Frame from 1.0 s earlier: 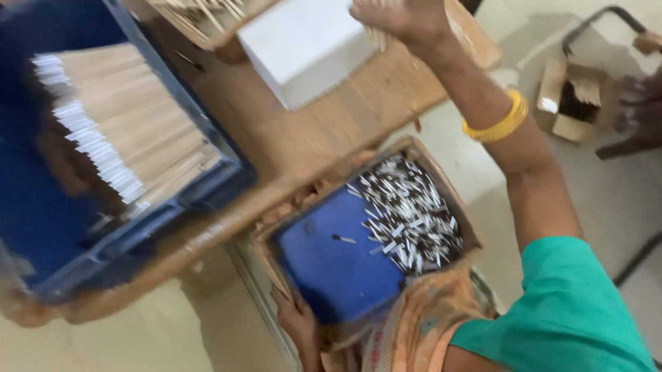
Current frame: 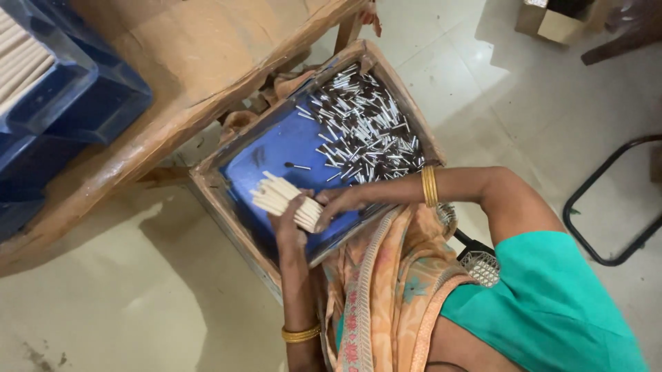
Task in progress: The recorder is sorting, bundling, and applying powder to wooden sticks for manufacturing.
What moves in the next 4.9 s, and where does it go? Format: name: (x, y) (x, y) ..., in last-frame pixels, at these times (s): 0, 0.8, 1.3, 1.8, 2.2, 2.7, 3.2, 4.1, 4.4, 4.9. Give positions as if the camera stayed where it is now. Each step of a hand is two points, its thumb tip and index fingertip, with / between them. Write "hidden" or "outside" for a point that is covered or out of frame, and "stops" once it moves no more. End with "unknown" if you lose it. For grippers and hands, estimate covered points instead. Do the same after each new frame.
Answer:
bundle of wooden sticks: (288, 203) (313, 206) (313, 206) (311, 205) (316, 206) (317, 210) (313, 211) (322, 213) (320, 215) (313, 214)
small bunch of wooden sticks: hidden hidden hidden hidden (342, 178) (354, 178) (362, 211) (347, 182) (355, 175) (364, 213)
left hand: (305, 199)/(297, 188) (327, 202)/(321, 189) (329, 203)/(320, 186) (324, 202)/(317, 187) (332, 203)/(324, 188) (333, 207)/(325, 193) (326, 207)/(318, 193) (339, 207)/(331, 194) (335, 211)/(328, 199) (328, 210)/(322, 195)
right hand: (318, 228)/(308, 220) (336, 191)/(329, 187) (331, 192)/(325, 182) (351, 212)/(327, 210) (332, 190)/(332, 178) (348, 172)/(343, 178) (356, 220)/(330, 215) (336, 197)/(334, 196) (346, 178)/(343, 171) (354, 218)/(337, 216)

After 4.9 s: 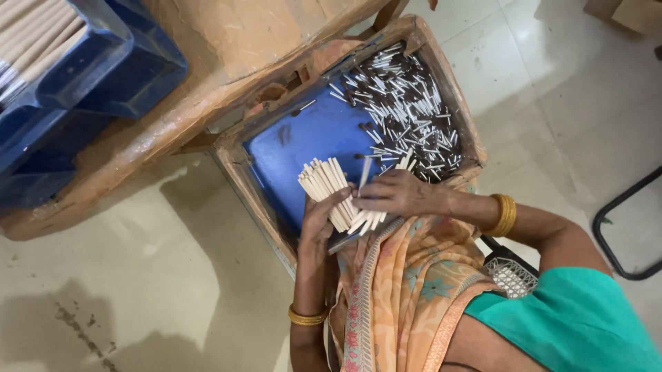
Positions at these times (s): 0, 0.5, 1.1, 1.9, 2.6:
small bunch of wooden sticks: (383, 196) (378, 166) (383, 195) (372, 174) (382, 202)
right hand: (372, 201)/(354, 198) (367, 167)/(366, 162) (375, 202)/(350, 199) (354, 182)/(354, 176) (373, 216)/(355, 196)

